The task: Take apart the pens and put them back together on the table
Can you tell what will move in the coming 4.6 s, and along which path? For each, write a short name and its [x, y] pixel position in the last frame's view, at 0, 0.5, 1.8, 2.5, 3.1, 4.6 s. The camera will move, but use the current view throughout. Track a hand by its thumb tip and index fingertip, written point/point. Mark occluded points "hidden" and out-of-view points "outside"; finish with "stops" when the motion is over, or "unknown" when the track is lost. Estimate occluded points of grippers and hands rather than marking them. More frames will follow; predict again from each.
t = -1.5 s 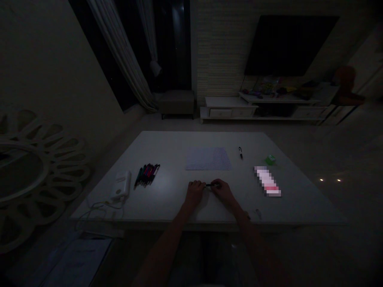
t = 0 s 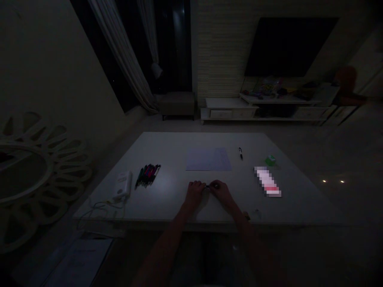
dark pen barrel: [206, 186] [206, 186] [195, 183] [188, 183] [189, 183] [192, 184]
black pen grip section: hidden hidden [216, 183] [208, 178] stops
thin pen ink refill: hidden hidden [206, 183] [198, 182] [198, 182] [212, 183]
left hand: [202, 189]/[206, 187] [203, 188]/[205, 186] [196, 187]/[200, 184] [189, 186]/[193, 184] [189, 186]/[193, 184] [193, 188]/[197, 184]
right hand: [209, 186]/[210, 187] [211, 184]/[211, 187] [216, 183]/[217, 182] [207, 180]/[206, 178] [212, 179]/[211, 179] [220, 184]/[219, 180]

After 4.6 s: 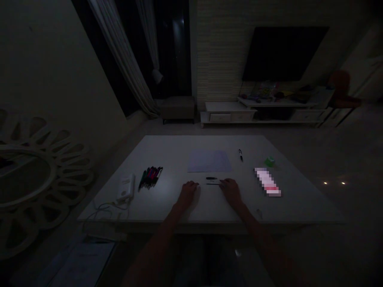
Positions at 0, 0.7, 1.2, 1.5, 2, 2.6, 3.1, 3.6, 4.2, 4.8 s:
dark pen barrel: [194, 185] [205, 191] [205, 191] [205, 191] [203, 187] [198, 186] [201, 187] stops
left hand: [195, 189]/[199, 185] [192, 193]/[195, 187] [166, 197]/[168, 191] [166, 197]/[168, 192] [209, 190]/[211, 189] [198, 186]/[201, 184] [202, 190]/[204, 189] [201, 189]/[204, 188] [202, 189]/[204, 188] [204, 191]/[206, 187]
right hand: [221, 185]/[220, 181] [232, 195]/[232, 187] [240, 201]/[239, 192] [239, 201]/[239, 192] [237, 198]/[236, 192] [218, 184]/[217, 185] [216, 184]/[215, 185] [217, 183]/[215, 185] [218, 185]/[216, 186] [209, 187]/[206, 184]

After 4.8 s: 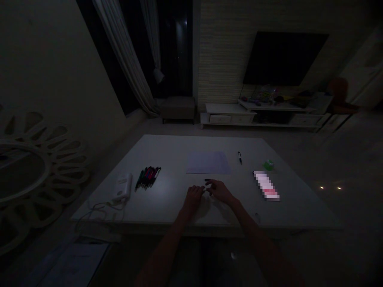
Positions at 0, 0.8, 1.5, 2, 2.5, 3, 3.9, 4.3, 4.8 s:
black pen grip section: [209, 180] [209, 181] [209, 180] [210, 180] [217, 183] [209, 187] hidden hidden hidden
right hand: [208, 189]/[205, 186] [210, 184]/[210, 183] [212, 183]/[210, 184] [214, 182]/[213, 178] [221, 184]/[220, 183] [212, 187]/[210, 187] [209, 186]/[211, 193] [209, 187]/[213, 195] [210, 185]/[213, 195]

